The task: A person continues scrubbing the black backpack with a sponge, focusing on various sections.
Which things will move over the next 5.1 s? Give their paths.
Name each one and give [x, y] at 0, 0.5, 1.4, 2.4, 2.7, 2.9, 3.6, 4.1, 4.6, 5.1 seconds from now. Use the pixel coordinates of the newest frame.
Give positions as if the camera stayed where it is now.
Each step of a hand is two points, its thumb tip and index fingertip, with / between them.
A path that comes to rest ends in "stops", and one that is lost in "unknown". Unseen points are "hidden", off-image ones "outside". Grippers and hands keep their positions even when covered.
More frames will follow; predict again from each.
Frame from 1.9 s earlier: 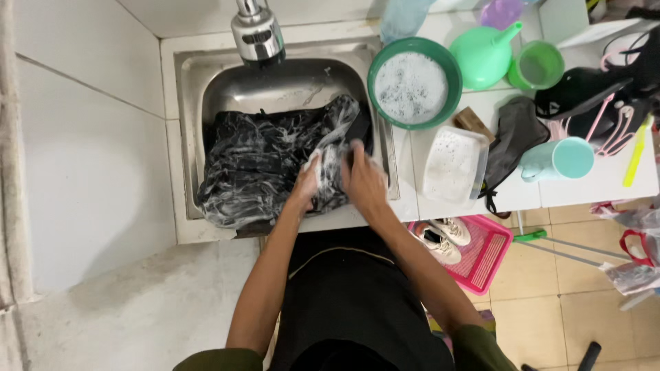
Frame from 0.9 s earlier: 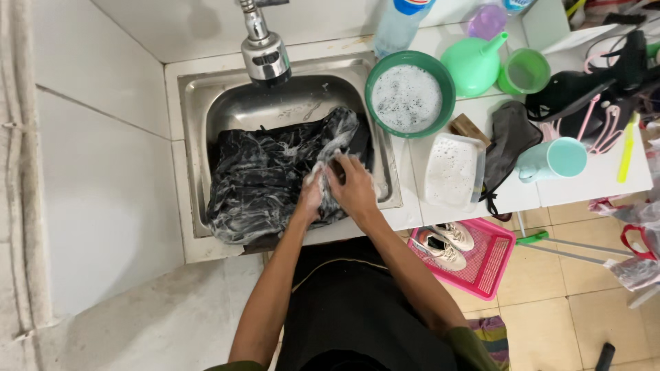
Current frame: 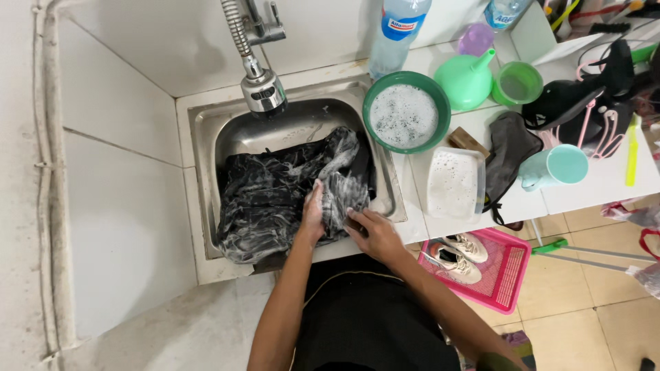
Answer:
small dark scrub brush: [357, 225] [356, 209] [343, 195] [339, 189] [361, 205] [354, 185] [362, 217] [383, 204] [450, 187] [331, 173]
left hand: [323, 178]/[334, 179] [323, 187]/[322, 182] [320, 186]/[317, 183] [316, 185]/[309, 197] [318, 186]/[309, 195] [320, 183]/[311, 191] [315, 176]/[308, 183] [325, 184]/[320, 187] [335, 155]/[332, 152] [321, 189]/[318, 197]
right hand: [345, 228]/[347, 213] [343, 208]/[349, 195] [334, 196]/[338, 186] [326, 188]/[335, 177] [350, 208]/[356, 195] [345, 185]/[353, 174] [351, 220]/[355, 205] [366, 205]/[373, 191] [445, 185]/[457, 176] [323, 174]/[330, 167]

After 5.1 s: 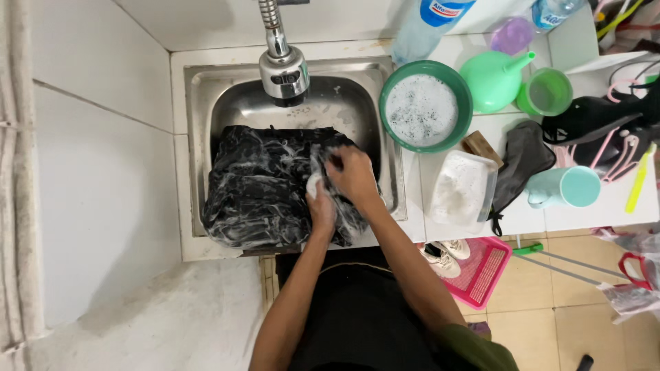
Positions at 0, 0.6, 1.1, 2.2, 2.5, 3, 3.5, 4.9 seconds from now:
black backpack: [280, 188] [285, 190] [288, 186] [284, 185] [280, 191] [291, 181] [283, 178] [259, 178]
small dark scrub brush: [335, 162] [358, 207] [354, 199] [339, 177] [330, 182] [455, 190] [352, 157] [321, 169]
left hand: [322, 176]/[317, 182] [326, 180]/[321, 183] [329, 179]/[322, 182] [325, 177]/[313, 184] [316, 174]/[305, 186] [380, 172]/[355, 181] [335, 170]/[321, 164] [288, 216]/[273, 211]
right hand: [327, 162]/[335, 155] [346, 207]/[354, 198] [344, 201]/[349, 191] [333, 180]/[337, 177] [328, 183]/[333, 182] [447, 197]/[465, 177] [351, 177]/[352, 153] [323, 188]/[315, 174]

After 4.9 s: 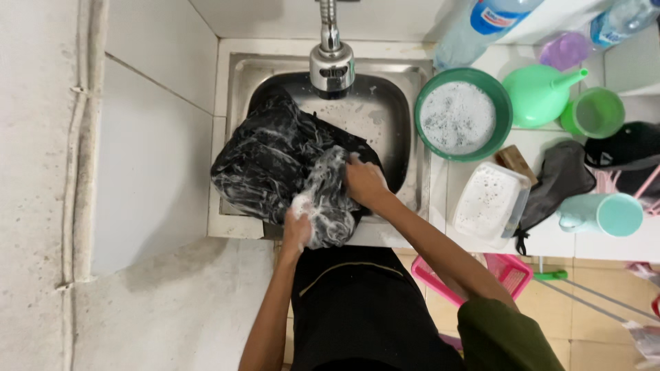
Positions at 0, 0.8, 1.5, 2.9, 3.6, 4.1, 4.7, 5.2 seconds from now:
black backpack: [289, 167] [291, 165] [304, 167] [294, 169] stops
small dark scrub brush: [351, 165] [340, 208] [491, 199] [330, 194] [339, 190] [335, 183] [338, 184] [345, 188]
left hand: [313, 207]/[298, 201] [309, 208]/[309, 198] [374, 200]/[344, 171] [345, 193]/[335, 173] [337, 180]/[340, 160] [341, 176]/[335, 156] [343, 176]/[337, 158] [356, 182]/[340, 156]
right hand: [350, 184]/[344, 169] [335, 212]/[330, 204] [480, 205]/[501, 205] [342, 196]/[344, 192] [349, 175]/[344, 180] [350, 176]/[344, 178] [355, 176]/[347, 178] [368, 167]/[360, 177]

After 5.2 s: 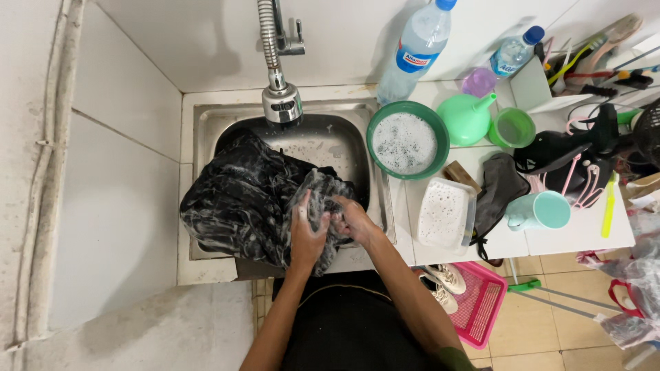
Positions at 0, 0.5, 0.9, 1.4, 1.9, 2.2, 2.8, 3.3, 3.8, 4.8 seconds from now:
small dark scrub brush: [315, 216] [309, 230] [309, 234] [306, 233] [305, 231] [299, 225] [345, 196] [323, 248] [344, 209] [337, 202]
left hand: [324, 210]/[307, 188] [317, 230]/[316, 210] [319, 234]/[315, 221] [319, 227]/[310, 216] [319, 223]/[308, 216] [306, 214]/[305, 213] [331, 226]/[314, 208] [283, 211]/[314, 224] [293, 216]/[321, 233] [321, 231]/[311, 230]
right hand: [335, 197]/[329, 207] [339, 194]/[340, 194] [345, 194]/[340, 197] [346, 193]/[341, 197] [328, 204]/[325, 190] [326, 202]/[322, 194] [348, 186]/[350, 189] [319, 253]/[315, 242] [341, 218]/[346, 209] [333, 208]/[340, 200]

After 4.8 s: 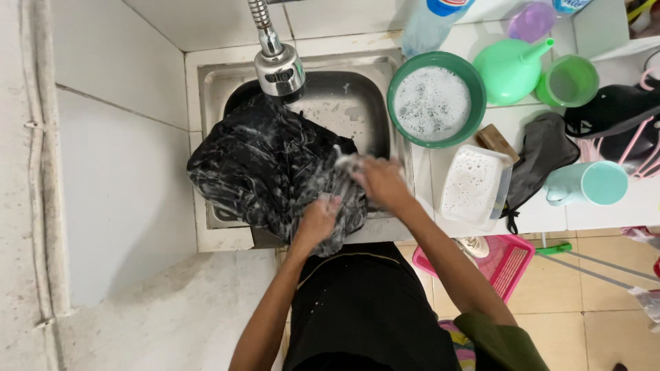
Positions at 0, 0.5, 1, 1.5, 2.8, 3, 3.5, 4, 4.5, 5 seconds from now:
black backpack: [276, 173] [273, 173] [285, 162] [308, 151] [299, 180] [291, 186] [294, 181] [295, 181] [296, 173] [299, 175]
small dark scrub brush: [352, 168] [337, 183] [452, 177] [469, 177] [316, 185] [310, 184] [296, 208] [320, 188] [295, 238] [316, 185]
left hand: [336, 196]/[327, 193] [322, 195]/[320, 219] [353, 183]/[336, 170] [359, 196]/[340, 186] [294, 224]/[297, 246] [289, 244]/[285, 247] [280, 220]/[289, 239] [307, 211]/[310, 234] [283, 208]/[279, 210] [291, 210]/[293, 207]
right hand: [347, 175]/[355, 165] [330, 193]/[342, 191] [457, 181]/[464, 162] [463, 188]/[476, 176] [311, 195]/[311, 178] [309, 190]/[305, 177] [291, 221]/[291, 202] [313, 190]/[312, 180] [289, 247]/[292, 237] [310, 187]/[311, 174]

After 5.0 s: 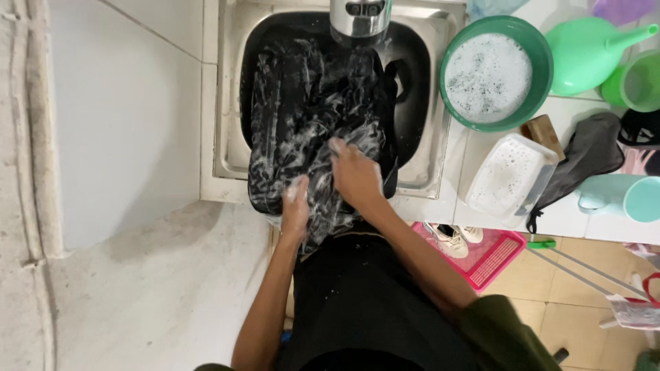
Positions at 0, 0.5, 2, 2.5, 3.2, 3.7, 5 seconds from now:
black backpack: [320, 139] [313, 143] [316, 141] [322, 143] [300, 164] [304, 164] [299, 173]
small dark scrub brush: [339, 154] [295, 194] [323, 194] [404, 146] [412, 163] [389, 161] [342, 182]
left hand: [306, 175]/[306, 171] [287, 182]/[295, 176] [294, 169]/[286, 170] [363, 153]/[339, 143] [330, 139]/[309, 134] [344, 161]/[340, 172] [342, 151]/[347, 154]
right hand: [332, 155]/[336, 141] [292, 201]/[281, 188] [320, 204]/[317, 196] [393, 135]/[406, 134] [392, 143]/[412, 125] [381, 167]/[389, 140] [335, 188]/[334, 169]

